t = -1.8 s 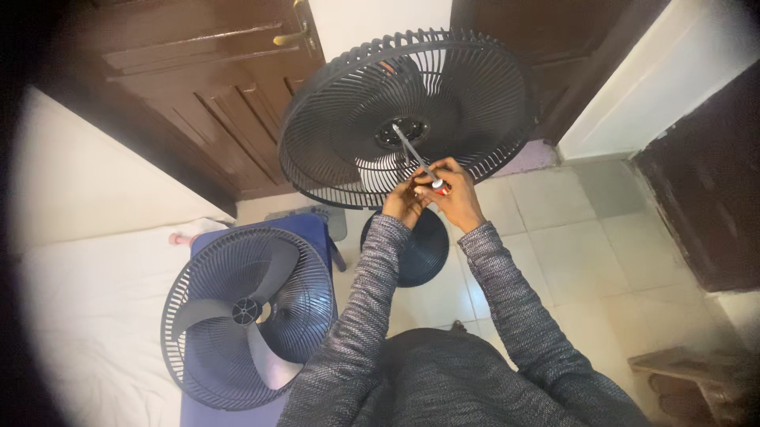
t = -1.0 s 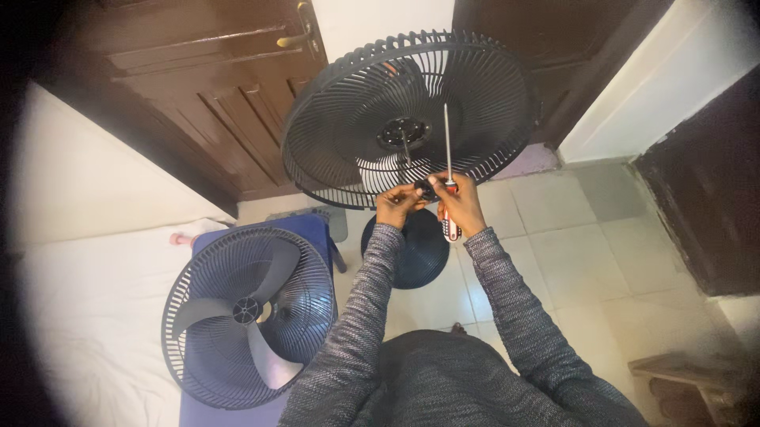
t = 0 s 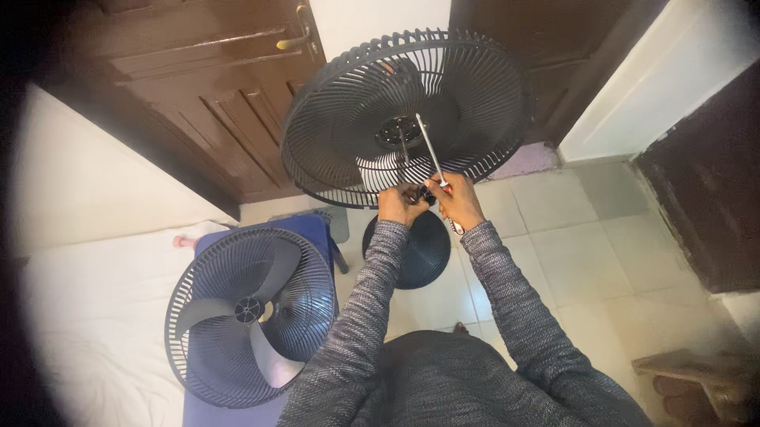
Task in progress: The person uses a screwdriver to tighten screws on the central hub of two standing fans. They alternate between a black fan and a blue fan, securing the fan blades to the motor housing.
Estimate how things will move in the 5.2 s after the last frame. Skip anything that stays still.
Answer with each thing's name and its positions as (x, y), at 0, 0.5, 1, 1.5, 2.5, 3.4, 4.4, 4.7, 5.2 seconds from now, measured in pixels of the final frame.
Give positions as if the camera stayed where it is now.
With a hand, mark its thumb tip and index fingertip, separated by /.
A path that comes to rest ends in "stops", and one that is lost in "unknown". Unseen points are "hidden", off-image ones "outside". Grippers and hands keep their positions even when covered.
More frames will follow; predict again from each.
left hand: (424, 202)/(416, 190) (427, 205)/(422, 195) (428, 204)/(420, 193) (428, 204)/(422, 198) (424, 192)/(418, 189) (406, 186)/(417, 179) (410, 182)/(425, 188) (412, 183)/(417, 186) (413, 190)/(413, 189)
right hand: (425, 183)/(430, 186) (430, 184)/(435, 189) (428, 185)/(432, 192) (429, 185)/(435, 191) (426, 188)/(419, 177) (415, 198)/(413, 186) (427, 187)/(430, 177) (429, 186)/(435, 181) (436, 185)/(436, 183)

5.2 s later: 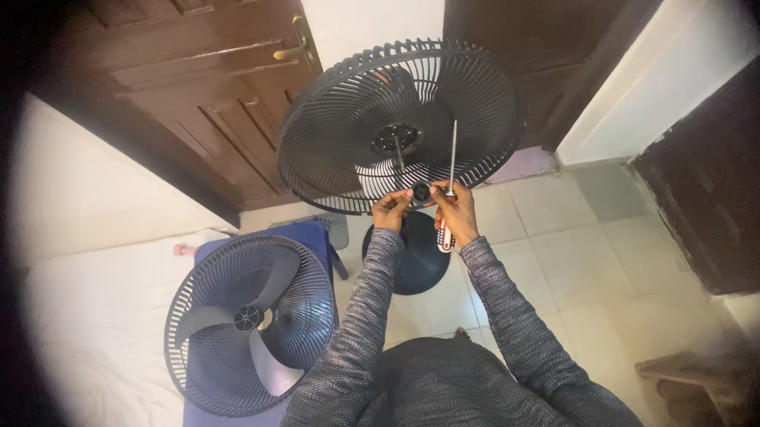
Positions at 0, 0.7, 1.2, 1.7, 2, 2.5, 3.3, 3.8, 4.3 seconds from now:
red and white handled screwdriver: (450, 191) (394, 204) (309, 256) (304, 305) (313, 307) (300, 295) (366, 210) (434, 194) (411, 200)
round black plastic fan nut: (422, 192) (367, 210) (293, 271) (286, 318) (300, 317) (288, 324) stops
left hand: (410, 195)/(410, 194) (358, 217)/(359, 211) (290, 279)/(292, 277) (288, 322)/(294, 321) (296, 323)/(302, 324) (283, 321)/(292, 321) (330, 206)/(354, 188) (407, 195)/(415, 197) (368, 148)/(374, 150)
right hand: (431, 190)/(431, 188) (375, 212)/(373, 204) (297, 270)/(293, 263) (300, 317)/(292, 307) (309, 319)/(305, 309) (297, 306)/(289, 298) (350, 225)/(353, 219) (411, 204)/(416, 202) (417, 214)/(410, 194)

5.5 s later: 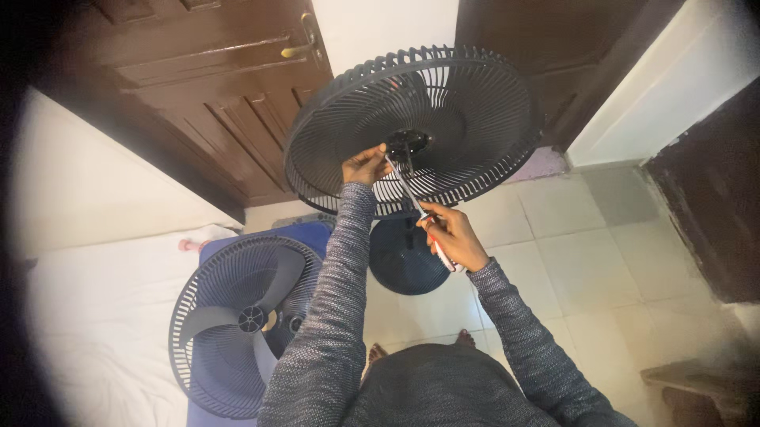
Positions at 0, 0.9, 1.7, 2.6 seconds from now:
red and white handled screwdriver: (422, 212) (423, 218) (419, 209) (418, 195)
left hand: (382, 150)/(382, 152) (402, 169)/(405, 166) (403, 174)/(404, 173) (414, 187)/(420, 190)
right hand: (427, 224)/(420, 204) (421, 228)/(424, 209) (422, 213)/(420, 204) (419, 208)/(420, 216)

